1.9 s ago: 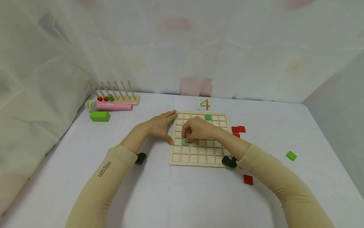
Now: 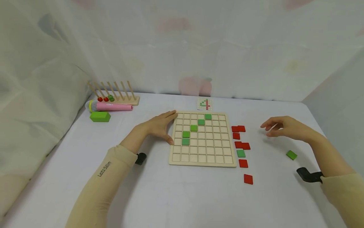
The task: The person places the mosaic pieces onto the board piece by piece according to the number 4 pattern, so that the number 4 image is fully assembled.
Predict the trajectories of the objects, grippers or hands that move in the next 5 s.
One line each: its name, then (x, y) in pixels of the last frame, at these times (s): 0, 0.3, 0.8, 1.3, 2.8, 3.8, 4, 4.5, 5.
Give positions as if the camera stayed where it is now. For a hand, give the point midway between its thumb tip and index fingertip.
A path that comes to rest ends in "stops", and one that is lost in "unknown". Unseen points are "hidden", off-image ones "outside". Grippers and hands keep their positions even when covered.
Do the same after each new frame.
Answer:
lime green square tile: (292, 155) (292, 155) (292, 155) (292, 155) (268, 136) (218, 131) (212, 131) (200, 133) (195, 136)
right hand: (261, 132) (279, 140) (290, 151) (290, 154) (265, 137) (214, 131) (208, 130) (195, 132) (190, 135)

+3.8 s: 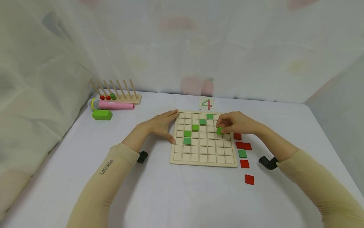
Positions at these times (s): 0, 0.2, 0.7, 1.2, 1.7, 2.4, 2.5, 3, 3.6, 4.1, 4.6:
lime green square tile: (220, 131) (214, 130) (202, 133) (197, 135) (195, 140) stops
right hand: (216, 131) (210, 130) (197, 132) (192, 135) (190, 139) (190, 140) (190, 140) (190, 141) (200, 134) (225, 130) (239, 146)

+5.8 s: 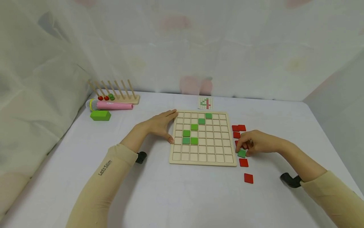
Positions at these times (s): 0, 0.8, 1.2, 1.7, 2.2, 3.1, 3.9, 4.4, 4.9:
mint green square tile: (242, 153) (237, 143) (224, 136) (209, 135) (203, 137) (202, 142) stops
right hand: (238, 156) (236, 144) (220, 138) (204, 134) (198, 135) (197, 140) (197, 140) (197, 138) (210, 124)

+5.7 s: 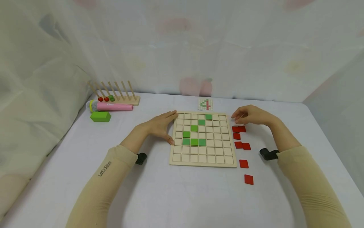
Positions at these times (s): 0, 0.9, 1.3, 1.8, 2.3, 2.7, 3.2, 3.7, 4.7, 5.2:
red square tile: (242, 129) (242, 129) (242, 129) (242, 128) (242, 127) (238, 121) (221, 119) (212, 118) (210, 122) (209, 123)
right hand: (230, 121) (238, 128) (238, 129) (238, 129) (238, 127) (235, 121) (218, 118) (209, 117) (206, 120) (206, 120)

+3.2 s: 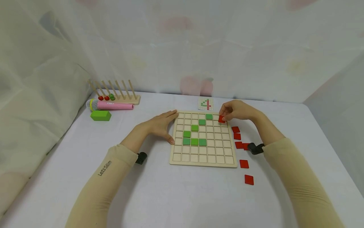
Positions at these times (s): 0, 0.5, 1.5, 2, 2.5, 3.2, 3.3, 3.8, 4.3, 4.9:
red square tile: (222, 119) (213, 118) (210, 122) stops
right hand: (219, 118) (209, 117) (206, 120) (206, 120) (206, 121) (215, 117) (218, 117) (232, 123) (234, 128) (233, 131)

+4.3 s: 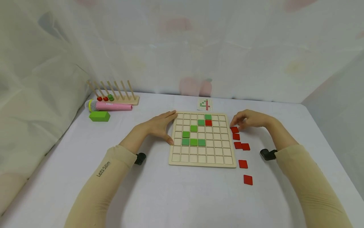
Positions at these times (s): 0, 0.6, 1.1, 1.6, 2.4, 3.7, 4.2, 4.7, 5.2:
red square tile: (234, 130) (235, 130) (236, 130) (236, 127) (216, 122) (209, 127) stops
right hand: (232, 128) (232, 131) (233, 131) (232, 127) (211, 121) (205, 124) (205, 126) (205, 126) (212, 123)

